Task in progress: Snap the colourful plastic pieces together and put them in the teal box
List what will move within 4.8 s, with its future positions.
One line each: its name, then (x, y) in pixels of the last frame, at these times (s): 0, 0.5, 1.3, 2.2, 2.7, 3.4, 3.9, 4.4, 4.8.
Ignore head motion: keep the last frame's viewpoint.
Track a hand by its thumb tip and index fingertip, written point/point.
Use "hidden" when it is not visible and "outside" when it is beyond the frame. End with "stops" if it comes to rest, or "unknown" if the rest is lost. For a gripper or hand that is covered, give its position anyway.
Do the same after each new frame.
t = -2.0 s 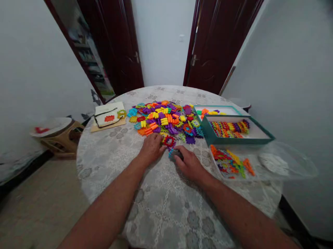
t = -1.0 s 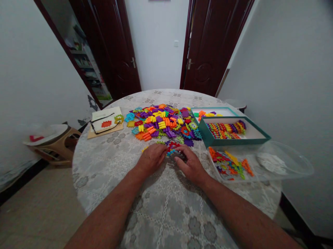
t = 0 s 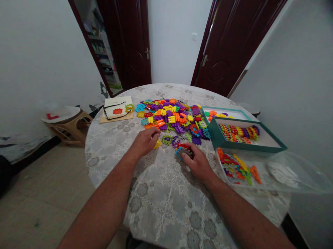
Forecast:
blue gear piece: (179, 154) (178, 156) (180, 154) (176, 153) (177, 155) (184, 155) (252, 126) hidden hidden
red gear piece: (184, 146) (181, 149) (184, 145) (180, 149) (177, 152) (182, 152) (250, 129) hidden hidden
yellow gear piece: (157, 145) (156, 143) (181, 144) (185, 144) (185, 149) (190, 149) hidden hidden hidden
left hand: (158, 135)/(161, 136) (156, 148)/(155, 142) (176, 158)/(180, 142) (175, 145)/(174, 149) (173, 152)/(179, 149) (177, 156)/(183, 142) (176, 157)/(182, 152) (176, 157)/(181, 153) (175, 155)/(181, 151)
right hand: (183, 155)/(182, 146) (183, 158)/(181, 151) (185, 151)/(184, 145) (183, 158)/(182, 149) (179, 162)/(177, 148) (183, 160)/(183, 151) (253, 130)/(260, 125) (248, 137)/(253, 136) (253, 136)/(253, 137)

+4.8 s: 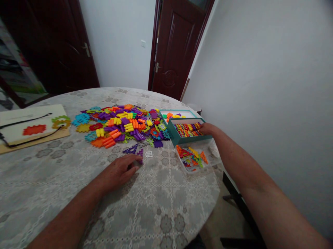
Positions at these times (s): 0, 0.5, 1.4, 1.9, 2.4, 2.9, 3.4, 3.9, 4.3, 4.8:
small white square piece: (149, 154) (149, 154) (151, 159) (148, 159) (144, 160) (141, 161) (197, 131) hidden hidden hidden
purple triangle piece: (139, 152) (139, 158) (142, 162) (140, 163) (138, 163) (137, 160) (137, 165) (137, 167) (133, 158) (131, 154)
dark purple triangle piece: (131, 149) (131, 149) (135, 158) (132, 164) (133, 162) (133, 161) (138, 170) (136, 171) (135, 169) (136, 173)
left hand: (137, 168)/(143, 161) (134, 163)/(138, 156) (138, 164)/(138, 156) (138, 167)/(140, 154) (136, 167)/(139, 163) (137, 166)/(140, 160) (139, 165)/(139, 165) (134, 170)/(139, 169) (132, 162)/(135, 149) (131, 157)/(132, 151)
right hand: (199, 130)/(199, 131) (158, 154)/(155, 148) (151, 161)/(150, 157) (146, 165)/(144, 164) (145, 165)/(145, 163) (144, 165)/(144, 161) (201, 131)/(198, 129) (185, 147)/(182, 144) (139, 174)/(139, 166) (137, 176)/(139, 168)

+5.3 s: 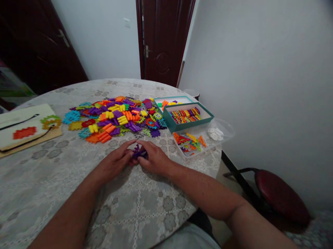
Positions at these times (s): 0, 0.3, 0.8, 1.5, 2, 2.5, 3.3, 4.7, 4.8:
purple triangle piece: (138, 150) (146, 152) (172, 144) (204, 135) stops
dark purple triangle piece: (139, 155) (148, 155) (168, 147) (194, 137) stops
heap of colourful plastic pieces: (117, 118) (117, 118) (117, 118) (117, 118) (117, 118) (124, 119) (124, 128) (123, 139) (125, 140)
left hand: (136, 153)/(138, 143) (138, 155)/(142, 148) (136, 156)/(140, 150) (96, 139)/(97, 133) (96, 125)/(86, 115) (117, 110)/(107, 105) (127, 134)/(121, 126) (114, 145)/(110, 143) (118, 146)/(113, 145)
right hand: (140, 160)/(135, 144) (145, 157)/(142, 149) unknown

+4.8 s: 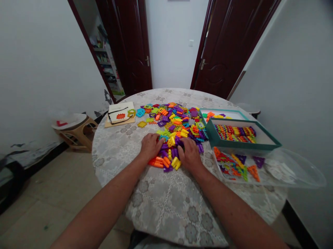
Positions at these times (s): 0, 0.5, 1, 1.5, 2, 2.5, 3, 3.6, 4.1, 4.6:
heap of colourful plastic pieces: (173, 136) (174, 138) (174, 136) (174, 127) stops
yellow tube block: (176, 163) (176, 163) (176, 163) (182, 162) (180, 158) (174, 169) (185, 147) (183, 148) (181, 152) (178, 153)
purple tube block: hidden (172, 164) (172, 164) (172, 164) (172, 164) (171, 163) (177, 143) (178, 143) (175, 147) (176, 147)
orange tube block: (166, 162) (166, 162) (166, 162) (166, 162) (166, 162) (173, 157) (180, 152) (178, 153) (178, 160) (175, 158)
yellow tube block: hidden hidden (163, 141) (160, 140) (160, 138) (160, 139) (167, 142) (170, 147) stops
left hand: (163, 139)/(160, 137) (173, 144)/(169, 138) (163, 143)/(165, 137) (159, 142)/(163, 139) (161, 140)/(163, 135) (160, 141)/(163, 135) (166, 143)/(167, 136) (172, 153)/(174, 142) (171, 150)/(174, 143) (171, 151)/(173, 135)
right hand: (180, 147)/(179, 140) (184, 142)/(182, 138) (189, 143)/(183, 138) (181, 163)/(186, 162) (181, 162)/(178, 159) (174, 171)/(167, 162) (179, 147)/(181, 142) (175, 148)/(176, 143) (172, 155)/(172, 146) (171, 157)/(171, 144)

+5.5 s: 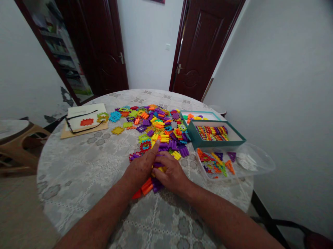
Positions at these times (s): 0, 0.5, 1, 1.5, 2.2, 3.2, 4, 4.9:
yellow tube block: (161, 169) (166, 146) (199, 112) hidden hidden hidden hidden hidden
purple tube block: (157, 165) (177, 146) hidden hidden hidden hidden hidden hidden
orange tube block: (147, 187) (147, 187) (147, 187) (147, 187) (147, 187) (145, 196) (150, 186) (158, 176)
red-orange tube block: (137, 194) (137, 194) (137, 194) (137, 194) (137, 194) (137, 194) (145, 179) (154, 171)
left hand: (150, 164)/(159, 143) (149, 153)/(149, 137) (140, 144)/(141, 141) (141, 145)/(142, 143) stops
right hand: (154, 171)/(149, 165) (168, 149)/(169, 146) (194, 109)/(197, 109) (199, 106)/(197, 106) (161, 192)/(151, 183) (145, 197)/(141, 194) (148, 187)/(141, 172) (158, 177)/(152, 160)

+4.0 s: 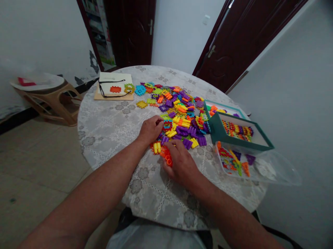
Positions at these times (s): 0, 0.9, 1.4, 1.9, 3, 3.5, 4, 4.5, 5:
yellow tube block: (171, 133) (171, 133) (171, 133) (171, 133) (172, 137) (172, 134) (173, 138) (172, 149) (166, 157)
orange tube block: (168, 160) (176, 154) (228, 101) hidden hidden hidden hidden hidden hidden
red-orange tube block: (164, 153) (172, 149) (225, 101) hidden hidden hidden hidden hidden hidden
purple tube block: (187, 143) (187, 143) (187, 143) (187, 143) (182, 138) (191, 136) (184, 140) (180, 152) (173, 163)
left hand: (162, 123)/(164, 123) (163, 123)/(164, 123) (164, 123)/(165, 124) (163, 123)/(164, 122) (173, 141)/(177, 126) (174, 139)/(178, 125) (177, 137)/(174, 137) (168, 124)/(166, 129) (170, 128)/(166, 132)
right hand: (166, 160)/(162, 146) (175, 154)/(172, 138) (223, 106)/(226, 101) (228, 99)/(232, 98) (183, 144)/(180, 131) (195, 133)/(189, 128) (176, 143)/(175, 133) (175, 153)/(173, 150) (168, 162)/(166, 157)

